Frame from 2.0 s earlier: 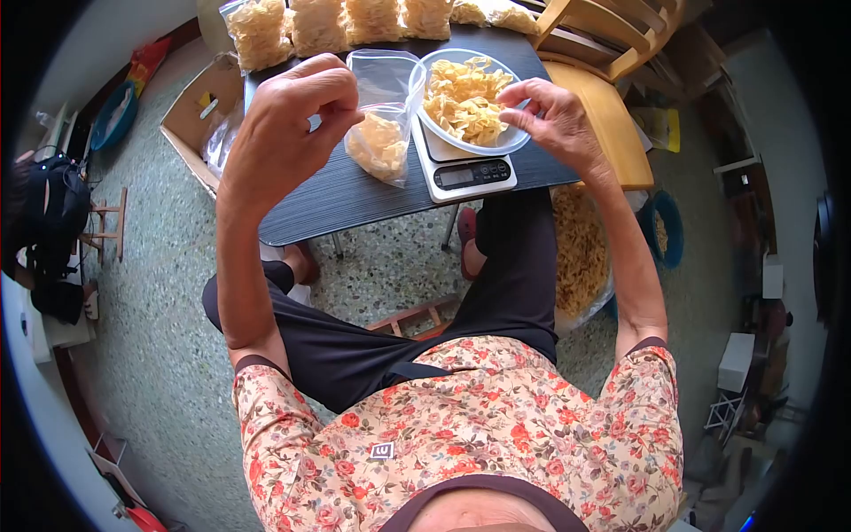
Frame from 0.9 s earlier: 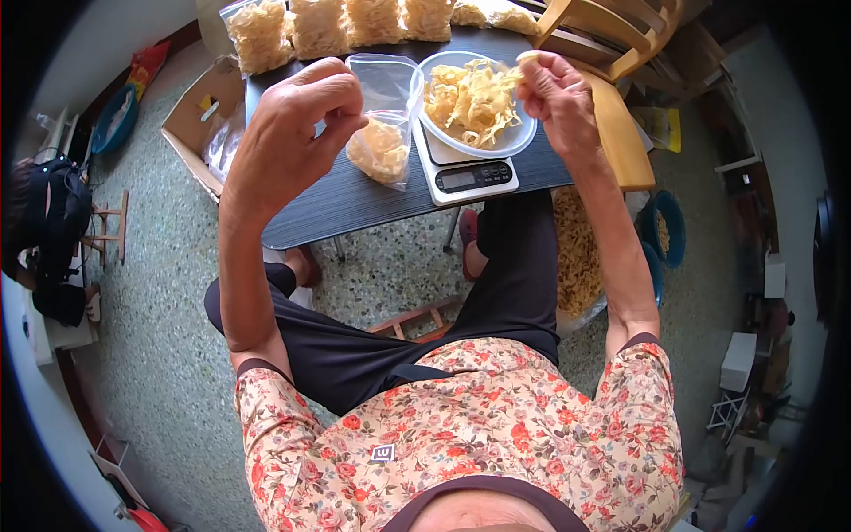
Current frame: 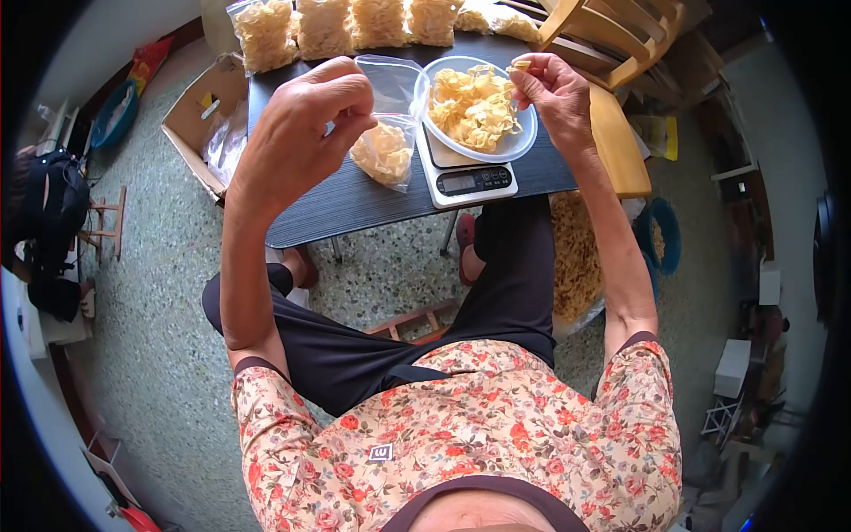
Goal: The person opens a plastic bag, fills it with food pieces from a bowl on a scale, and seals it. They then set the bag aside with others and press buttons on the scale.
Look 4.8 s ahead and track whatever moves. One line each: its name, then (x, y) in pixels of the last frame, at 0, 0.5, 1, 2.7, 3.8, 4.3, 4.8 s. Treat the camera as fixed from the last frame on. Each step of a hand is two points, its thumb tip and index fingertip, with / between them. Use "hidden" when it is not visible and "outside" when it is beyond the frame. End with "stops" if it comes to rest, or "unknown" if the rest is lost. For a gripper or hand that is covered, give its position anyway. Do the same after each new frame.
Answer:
bunch of yellow dried food strips: (512, 72) (518, 47) (412, 60) hidden hidden hidden hidden
left hand: (369, 121)/(355, 113) (380, 122)/(363, 111) (383, 125)/(366, 113) (380, 121)/(366, 111) (399, 124)/(384, 114) (378, 117)/(367, 108) (386, 118)/(376, 109)
right hand: (512, 73)/(512, 65) (545, 40)/(544, 31) (431, 54)/(429, 39) (482, 122)/(472, 104) (434, 69)/(439, 58) (496, 108)/(493, 100) (478, 122)/(484, 112)

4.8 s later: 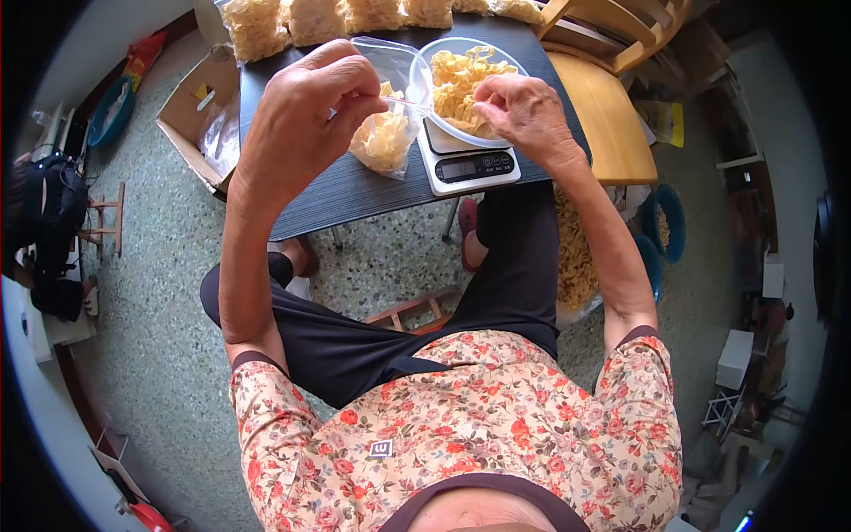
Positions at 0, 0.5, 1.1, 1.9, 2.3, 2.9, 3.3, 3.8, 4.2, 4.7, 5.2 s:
bunch of yellow dried food strips: (479, 104) (526, 59) (475, 12) hidden hidden hidden hidden hidden hidden hidden hidden
bunch of yellow dried food strips: hidden hidden hidden hidden (489, 109) (516, 54) (495, 6) hidden hidden hidden hidden
bunch of yellow dried food strips: hidden hidden hidden hidden hidden hidden hidden hidden hidden (496, 79) (512, 62)
left hand: (377, 103)/(365, 94) (377, 105)/(363, 96) (394, 108)/(379, 100) (376, 105)/(361, 95) (378, 104)/(364, 94) (387, 103)/(369, 97) (400, 108)/(386, 99) (373, 98)/(358, 88) (379, 92)/(360, 87) (379, 95)/(365, 85) (384, 99)/(368, 91)
right hand: (478, 105)/(485, 96) (538, 56)/(534, 52) (506, 10)/outside (503, 103)/(498, 91) (498, 110)/(492, 102) (526, 63)/(520, 56) (503, 27)/(499, 11) (502, 50)/(501, 42) (518, 72)/(518, 62) (501, 80)/(506, 72) (521, 65)/(518, 66)

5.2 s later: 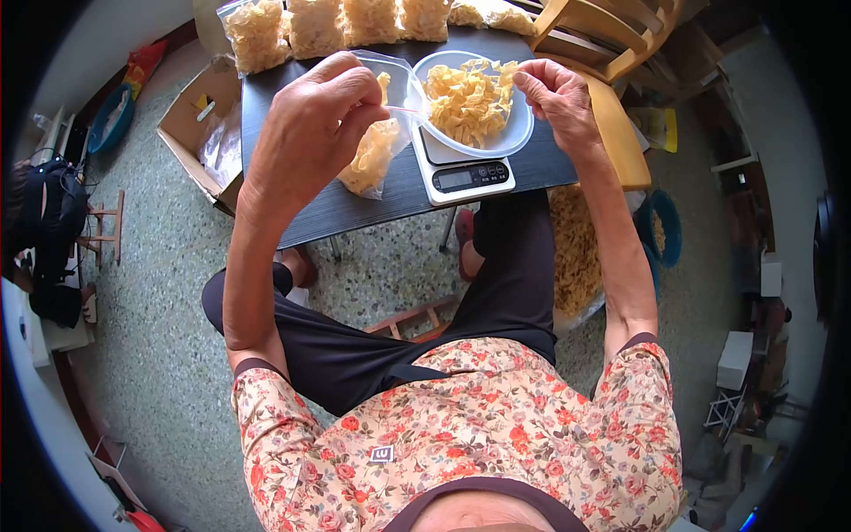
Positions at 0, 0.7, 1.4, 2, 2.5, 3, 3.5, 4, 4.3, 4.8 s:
clear plastic zip bag: (378, 128) (370, 129) (383, 119) (384, 118) (377, 127) (355, 142) (340, 140) (340, 146) (333, 160) (318, 161)
bunch of yellow dried food strips: hidden hidden (471, 94) (493, 71) (393, 89) hidden hidden hidden hidden hidden
left hand: (384, 112)/(369, 104) (373, 104)/(359, 97) (386, 102)/(369, 95) (381, 105)/(366, 98) (378, 111)/(363, 102) (347, 107)/(336, 101) (333, 133)/(315, 118) (321, 144)/(318, 135) (321, 149)/(310, 129) (350, 127)/(346, 117)
right hand: (514, 76)/(511, 78) (487, 66)/(484, 60) (477, 89)/(483, 81) (516, 72)/(513, 70) (400, 77)/(411, 57) (375, 133)/(369, 113) (375, 91)/(359, 85) (361, 134)/(368, 110) (355, 150)/(352, 121) (350, 171)/(348, 126)

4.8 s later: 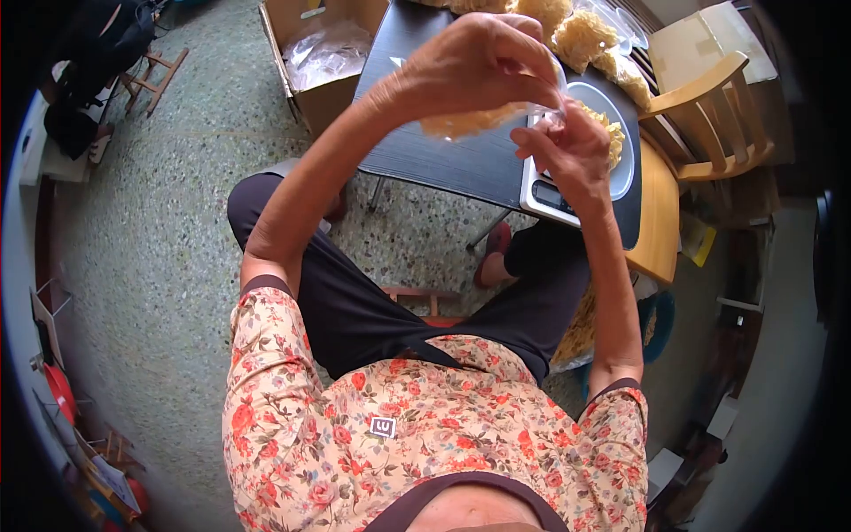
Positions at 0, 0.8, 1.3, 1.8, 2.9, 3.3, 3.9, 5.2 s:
clear plastic zip bag: (485, 114) (475, 122) (502, 136) (489, 136) (524, 108) (534, 118) (554, 120) (557, 127)
left hand: (545, 108)/(547, 98) (567, 196)/(585, 172) (564, 92)/(553, 88) (558, 84)/(549, 81) (526, 87)/(530, 77) (535, 101)/(536, 92) (550, 100)/(556, 93) (563, 108)/(571, 101)
right hand: (507, 141)/(518, 102) (508, 188)/(501, 146) (498, 140)/(512, 121) (511, 147)/(519, 130) (549, 104)/(552, 93) (546, 122)/(552, 111) (615, 127)/(617, 119) (643, 109)/(644, 100)

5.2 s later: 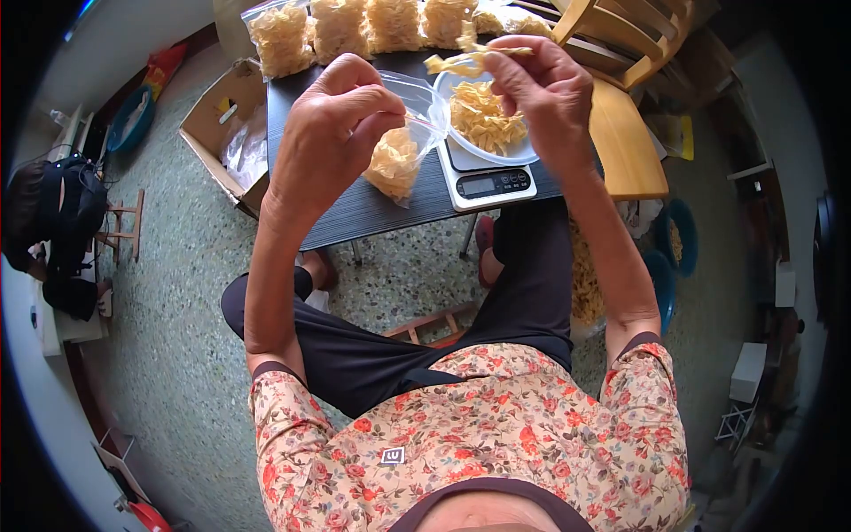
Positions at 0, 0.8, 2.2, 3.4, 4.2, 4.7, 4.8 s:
left hand: (398, 120)/(400, 108) (398, 118)/(393, 109) (401, 122)/(399, 112) (375, 116)/(373, 109) (392, 110)/(388, 102) (394, 115)/(393, 104) (394, 115)/(396, 104)
right hand: (483, 62)/(484, 50) (482, 92)/(483, 82) (518, 71)/(517, 67) (372, 169)/(398, 161) (514, 126)/(500, 110) (527, 98)/(523, 92) (534, 89)/(527, 83)

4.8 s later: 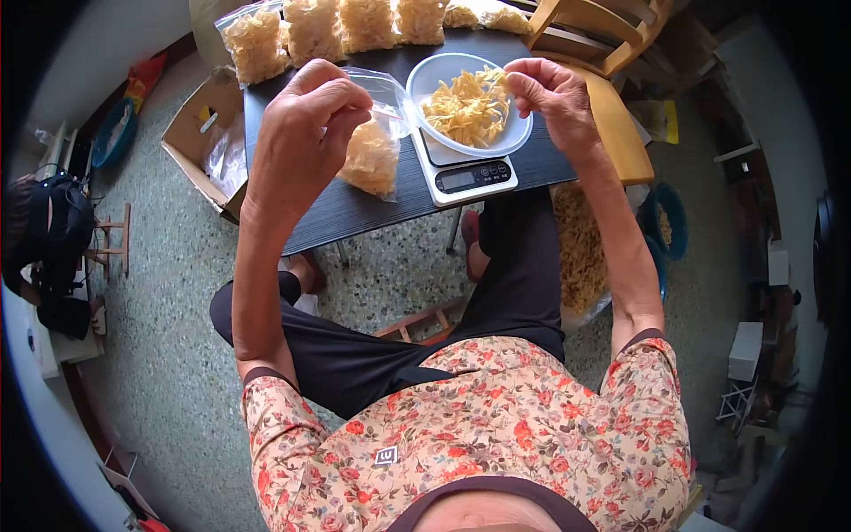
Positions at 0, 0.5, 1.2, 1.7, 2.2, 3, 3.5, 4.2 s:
bunch of yellow dried food strips: hidden hidden hidden hidden hidden (467, 97) (479, 85) (380, 107)
right hand: (508, 78)/(501, 73) (411, 69)/(396, 71) (448, 130)/(434, 115) (494, 64)/(487, 61) (427, 72)/(431, 54) (478, 100)/(477, 93) (488, 86)/(489, 81) (382, 104)/(380, 95)

